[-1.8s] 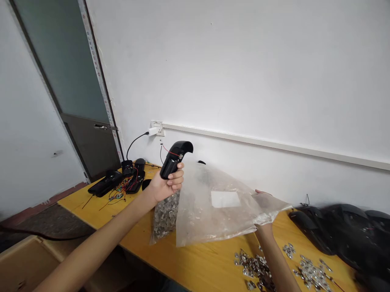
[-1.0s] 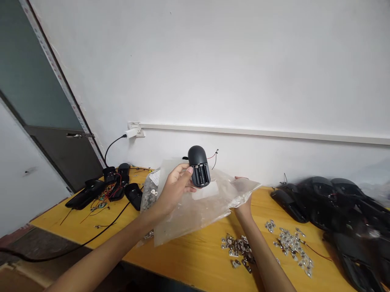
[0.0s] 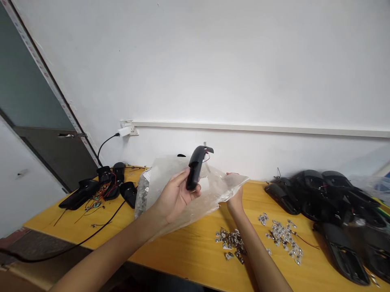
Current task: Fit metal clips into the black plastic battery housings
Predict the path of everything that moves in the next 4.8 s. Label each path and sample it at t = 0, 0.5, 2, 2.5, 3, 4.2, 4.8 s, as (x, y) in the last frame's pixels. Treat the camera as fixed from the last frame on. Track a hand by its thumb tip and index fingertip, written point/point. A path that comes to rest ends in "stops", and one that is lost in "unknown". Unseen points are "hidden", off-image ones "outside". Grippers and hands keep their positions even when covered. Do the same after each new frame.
translucent plastic bag with white label: (196, 204) (194, 205) (155, 220) (158, 214) (158, 214) (169, 173) (160, 179)
black battery housing with wires: (196, 166) (204, 173) (253, 195) stops
black battery housing with wires: hidden hidden (186, 166) (188, 165) (203, 178) (226, 200) (226, 200)
black battery housing with wires: hidden hidden hidden hidden (217, 178) (239, 192) (239, 192)
left hand: (191, 170)/(196, 170) (191, 168)/(197, 164) (188, 159)/(176, 160) (196, 154)/(186, 160) (213, 159)/(199, 165) (170, 184)/(163, 167) (216, 247)/(222, 227)
right hand: (224, 179)/(227, 178) (224, 178)/(226, 179) (190, 209)/(191, 211) (187, 213)/(188, 212) (188, 211)/(188, 211) (208, 184)/(212, 169) (250, 176)/(250, 168)

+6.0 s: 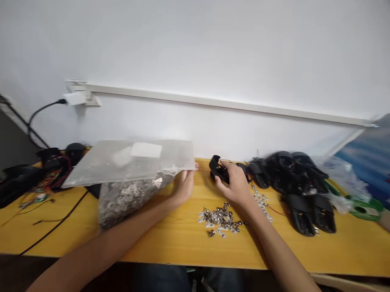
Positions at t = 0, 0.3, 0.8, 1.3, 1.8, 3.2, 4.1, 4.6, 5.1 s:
black battery housing with wires: (219, 170) (231, 160) (213, 166) (201, 162) (203, 162) (199, 159) (204, 165) stops
left hand: (194, 165)/(199, 165) (203, 171)/(205, 167) (211, 178)/(213, 176) (203, 171)/(204, 176) (206, 177)/(207, 175) (211, 180)/(205, 168) (207, 182)/(206, 173) (204, 177)/(206, 176) (205, 177)/(204, 180)
right hand: (219, 176)/(218, 162) (238, 163)/(235, 152) (220, 168)/(219, 160) (209, 204)/(207, 202) (210, 192)/(203, 191) (203, 173)/(211, 172) (209, 182)/(213, 184) (209, 181)/(215, 184) unknown

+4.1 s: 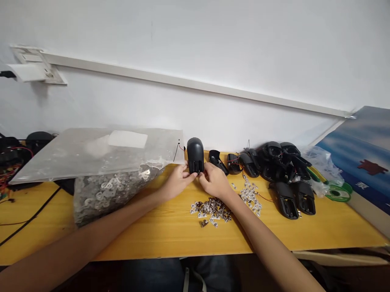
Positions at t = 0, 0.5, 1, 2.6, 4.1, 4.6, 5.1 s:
black battery housing with wires: (196, 156) (193, 157) (194, 157) (205, 161) (282, 184) (302, 184) outside
pair of black battery housings: (296, 200) (296, 200) (296, 200) (296, 200) (306, 187) (311, 185) outside
left hand: (199, 173)/(198, 164) (196, 168)/(197, 168) (196, 168)/(196, 171) (204, 183)/(202, 181) (196, 165)/(193, 170) (197, 167)/(195, 173) (197, 169)/(196, 176)

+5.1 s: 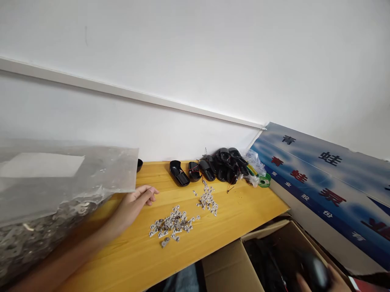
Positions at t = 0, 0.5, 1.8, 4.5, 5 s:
left hand: (155, 188)/(156, 195) (156, 190)/(157, 197) (156, 190)/(156, 200) (162, 195)/(158, 204) (161, 196)/(156, 206)
right hand: (290, 264)/(302, 243) (264, 238)/(281, 217) (218, 161)/(219, 150) (269, 240)/(265, 210) (215, 176)/(223, 158)

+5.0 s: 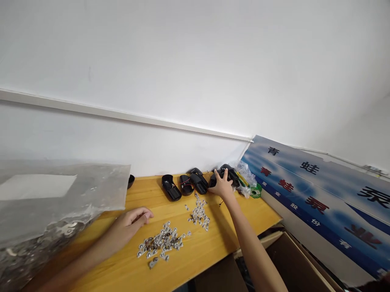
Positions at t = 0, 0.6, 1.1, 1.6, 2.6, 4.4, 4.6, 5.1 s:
bunch of black battery housings: (224, 177) (224, 177) (222, 175) (222, 175) (223, 173) outside outside hidden
left hand: (151, 213)/(146, 224) (152, 213)/(148, 223) (151, 213)/(147, 224) (151, 213)/(149, 223) (150, 213)/(147, 224) (156, 215)/(153, 218) (156, 215)/(152, 218) (154, 215)/(150, 223)
right hand: (207, 189)/(215, 171) (218, 186)/(218, 177) (212, 181)/(213, 172) (209, 176)/(209, 167) (227, 179)/(227, 169) outside outside/(315, 289) (225, 193)/(224, 190)

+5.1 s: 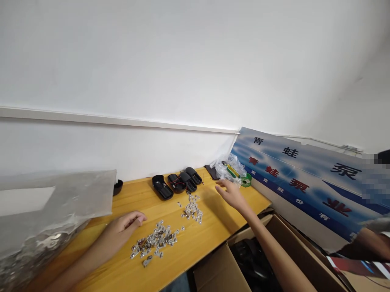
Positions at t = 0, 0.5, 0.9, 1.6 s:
right hand: (216, 187)/(214, 184) (190, 176)/(191, 176) (182, 177)/(189, 178) (192, 181)/(190, 176)

